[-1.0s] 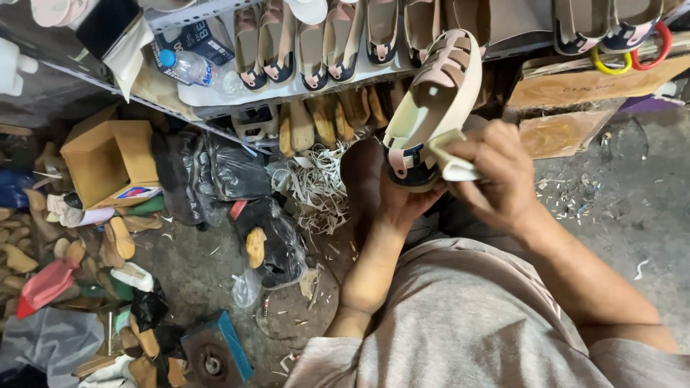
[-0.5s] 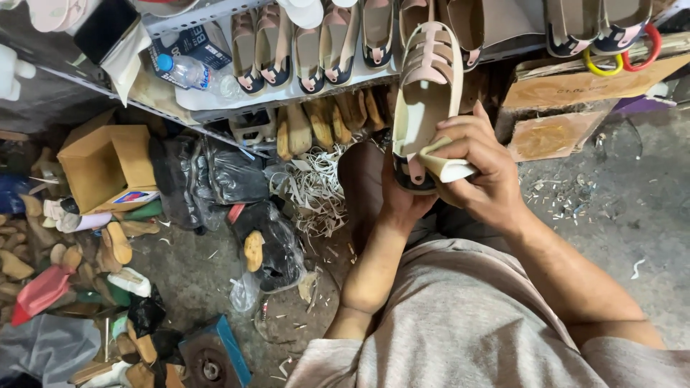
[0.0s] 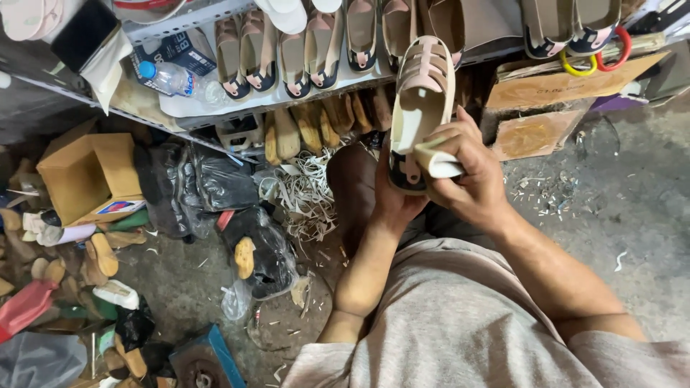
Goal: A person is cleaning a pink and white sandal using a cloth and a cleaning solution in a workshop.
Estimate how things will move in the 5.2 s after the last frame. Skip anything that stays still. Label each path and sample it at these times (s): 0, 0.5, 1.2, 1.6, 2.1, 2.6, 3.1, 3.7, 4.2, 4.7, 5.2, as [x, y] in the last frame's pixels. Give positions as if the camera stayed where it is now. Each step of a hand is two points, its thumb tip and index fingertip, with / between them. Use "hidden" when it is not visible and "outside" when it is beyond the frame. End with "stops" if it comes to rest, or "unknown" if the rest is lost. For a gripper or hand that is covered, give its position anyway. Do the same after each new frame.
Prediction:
pink and cream sandal with navy heel: [420, 112] [427, 115] [429, 117] [423, 113] [424, 114] [415, 109] [416, 105] [425, 112] [425, 115] [438, 125] [452, 152]
folded beige cleaning cloth: [438, 161] [445, 151] [452, 126] [456, 143] [483, 109] [410, 184] [445, 150] [461, 139] [479, 118] [491, 115] [534, 82]
left hand: [388, 135]/[423, 127] [396, 135]/[428, 137] [401, 134]/[430, 139] [392, 126]/[427, 131] [391, 131]/[433, 139] [376, 134]/[420, 135] [376, 142]/[427, 156] [371, 164]/[434, 165] [365, 193]/[427, 170] [383, 166]/[434, 173] [402, 182]/[422, 173]
right hand: [420, 165]/[427, 162] [434, 149]/[445, 141] [433, 125]/[445, 125] [439, 141]/[444, 130] [470, 112]/[474, 99] [420, 171]/[416, 165] [442, 158]/[436, 149] [454, 148]/[452, 135] [471, 136]/[469, 117] [486, 115]/[484, 104] [530, 80]/[521, 77]

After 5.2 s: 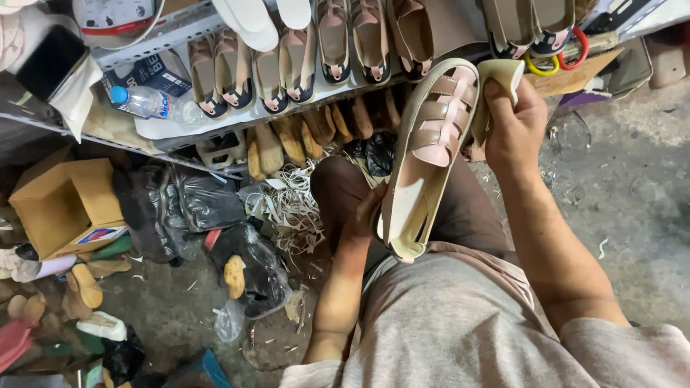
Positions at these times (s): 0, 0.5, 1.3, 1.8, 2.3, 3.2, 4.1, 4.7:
pink and cream sandal with navy heel: [428, 157] [429, 165] [430, 165] [417, 130] [398, 110] [396, 108] [402, 109] [388, 108]
folded beige cleaning cloth: [497, 86] [458, 105] [432, 137] [426, 201] [439, 160] [427, 142] [435, 138] [424, 157]
left hand: [383, 190]/[401, 180] [396, 193]/[425, 176] [410, 190]/[426, 166] [405, 166]/[409, 135] [398, 162]/[380, 127] [408, 171]/[381, 134] [408, 170]/[383, 133] [391, 165]/[375, 131]
right hand: [493, 84]/[485, 82] [451, 109]/[460, 89] [447, 134]/[438, 124] [444, 201]/[431, 197] [445, 164]/[436, 158] [423, 149]/[417, 141] [434, 139]/[427, 128] [417, 168]/[415, 164]

